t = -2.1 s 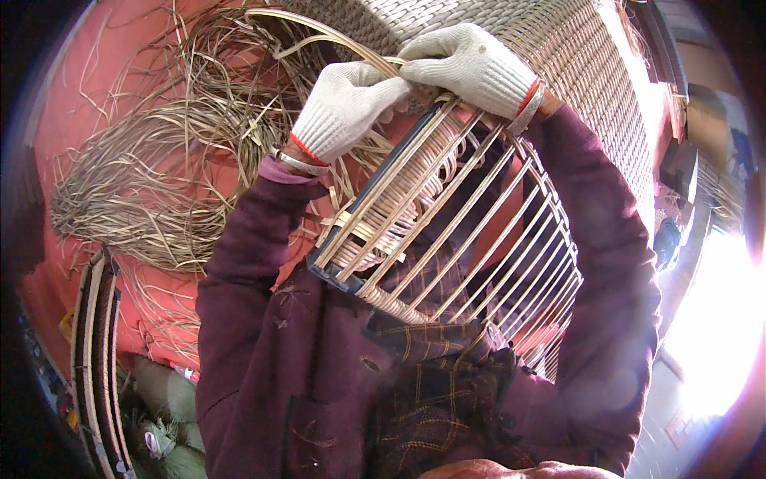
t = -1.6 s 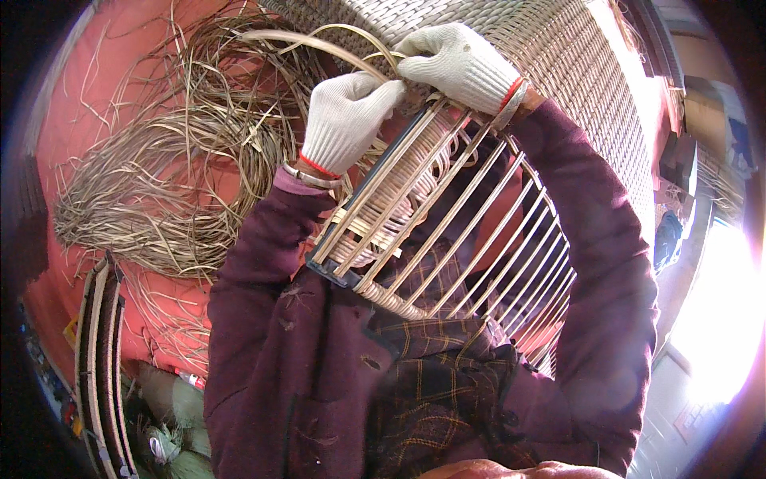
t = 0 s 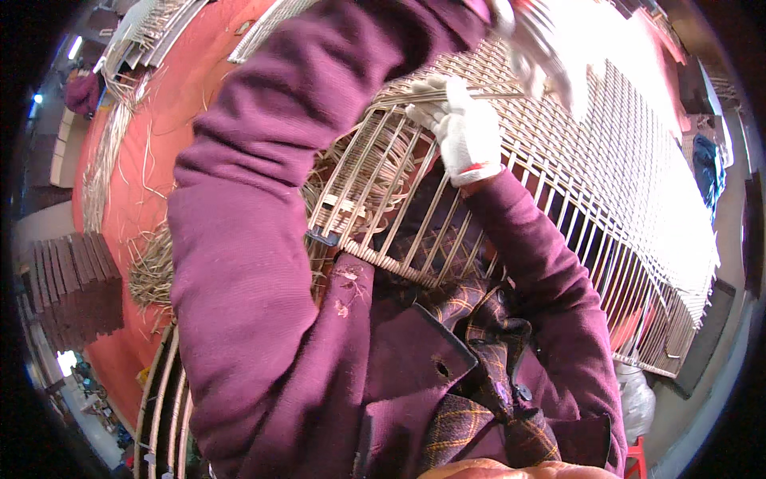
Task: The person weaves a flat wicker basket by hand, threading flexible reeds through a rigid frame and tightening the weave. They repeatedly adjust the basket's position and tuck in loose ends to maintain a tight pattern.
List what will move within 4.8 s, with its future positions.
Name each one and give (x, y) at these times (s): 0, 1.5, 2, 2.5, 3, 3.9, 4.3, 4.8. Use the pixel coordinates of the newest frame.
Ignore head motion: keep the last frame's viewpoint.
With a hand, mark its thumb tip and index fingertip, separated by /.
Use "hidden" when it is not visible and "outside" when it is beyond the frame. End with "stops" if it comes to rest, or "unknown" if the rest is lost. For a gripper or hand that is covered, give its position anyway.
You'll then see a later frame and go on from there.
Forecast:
pair of long flat tan wicker strips: (479, 96) (554, 63) (528, 81) (565, 72) (559, 128) (593, 188) (613, 201) (617, 127)
left hand: (523, 68)/(528, 60) (544, 108)/(530, 103) (606, 166)/(603, 155) (645, 153)/(645, 142) (677, 239)/(678, 231) (530, 138)/(525, 142) (558, 163)/(546, 173) (505, 93)/(499, 88)
right hand: (451, 83)/(431, 83) (626, 161)/(608, 143) (617, 164)/(607, 152) (620, 167)/(611, 154) (583, 190)/(591, 178) (688, 238)/(679, 218) (703, 285)/(703, 276) (697, 304)/(701, 302)

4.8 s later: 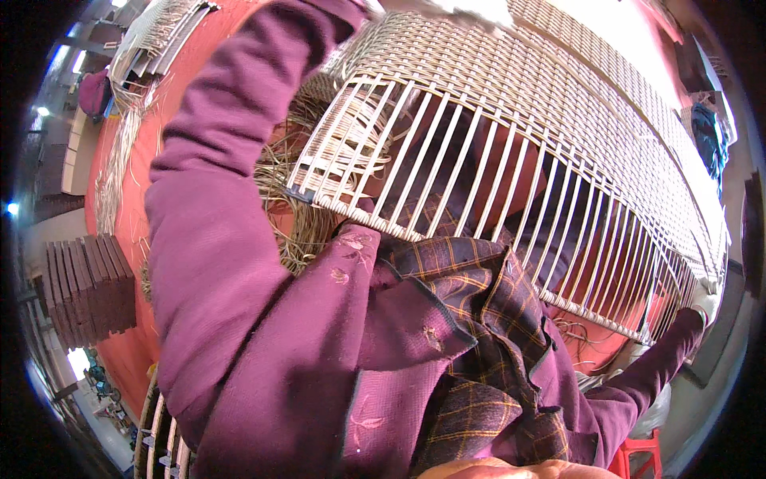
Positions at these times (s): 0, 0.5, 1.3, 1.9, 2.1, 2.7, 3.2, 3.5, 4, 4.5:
pair of long flat tan wicker strips: (598, 84) (430, 19) (616, 45) (588, 50) (547, 48) (441, 40) (446, 98) (455, 90) (443, 100) (449, 94)
left hand: (458, 46)/(457, 46) (245, 14)/(246, 4) (510, 53)/(513, 86) (455, 64)/(474, 59) (404, 55)/(431, 49) (287, 61)/(314, 46) (531, 74)/(534, 72) (555, 83)/(553, 88) (551, 78)/(545, 90) (494, 93)/(479, 92)
right hand: (711, 278)/(715, 275) (696, 155)/(695, 150) (566, 32)/(546, 22) (574, 50)/(556, 34) (600, 64)/(588, 50) (624, 108)/(617, 101) (532, 85)/(519, 79) (519, 85)/(503, 78) (491, 88)/(473, 91) (549, 85)/(533, 74)

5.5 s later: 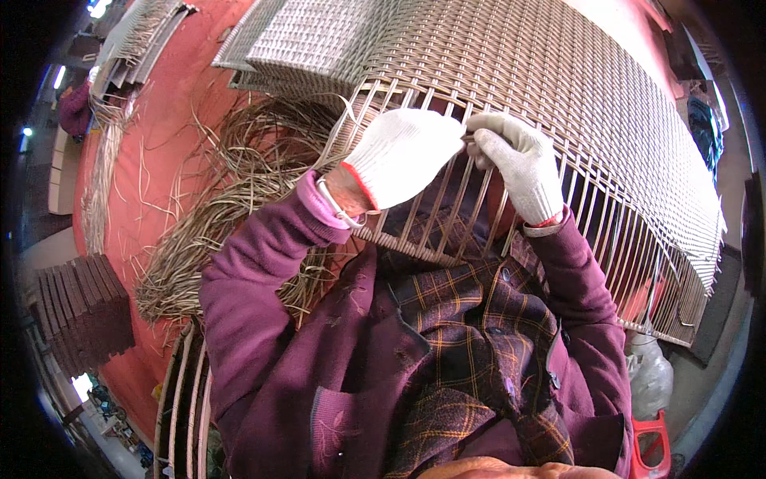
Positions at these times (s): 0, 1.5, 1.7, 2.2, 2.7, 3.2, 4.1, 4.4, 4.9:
pair of long flat tan wicker strips: (349, 120) (342, 142) (347, 158) (379, 155) (351, 102) (366, 87) (410, 109) (423, 123) (446, 136)
left hand: (450, 156)/(458, 142) (368, 105)/(385, 89) (377, 131)/(392, 115) (398, 120)/(410, 101) (411, 149)/(432, 131) (431, 137)/(443, 123) (476, 177)/(494, 164) (487, 183)/(508, 176) (501, 198)/(520, 193)
right hand: (480, 135)/(468, 126) (387, 111)/(388, 125) (418, 125)/(412, 133) (413, 128)/(417, 145) (448, 154)/(439, 159) (447, 151)/(449, 166) (530, 174)/(517, 181) (514, 190)/(503, 188) (543, 204)/(532, 197)

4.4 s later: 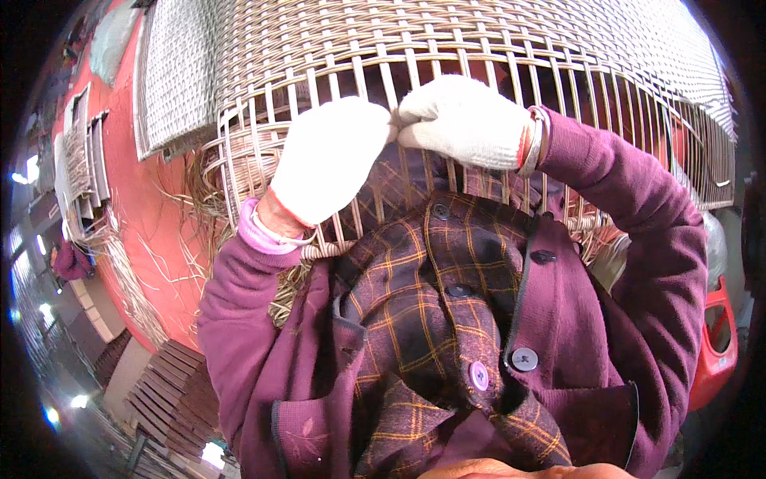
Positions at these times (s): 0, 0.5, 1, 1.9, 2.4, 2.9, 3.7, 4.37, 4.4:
pair of long flat tan wicker strips: (257, 141) (290, 132) (308, 118) (354, 112) (388, 105) (423, 99) (512, 72) (549, 56) (550, 55)
left hand: (371, 143)/(389, 122) (403, 145)/(425, 126) (440, 148)/(457, 125) (477, 125)/(498, 106) (512, 130)/(525, 118) (564, 118)/(556, 109) (611, 118)/(601, 109) (626, 114)/(614, 103) (628, 116)/(617, 104)
right hand: (402, 135)/(401, 131) (456, 128)/(447, 119) (511, 116)/(491, 101) (506, 133)/(501, 127) (542, 128)/(527, 121) (592, 115)/(576, 109) (607, 120)/(603, 116) (628, 116)/(621, 115) (631, 118)/(628, 125)

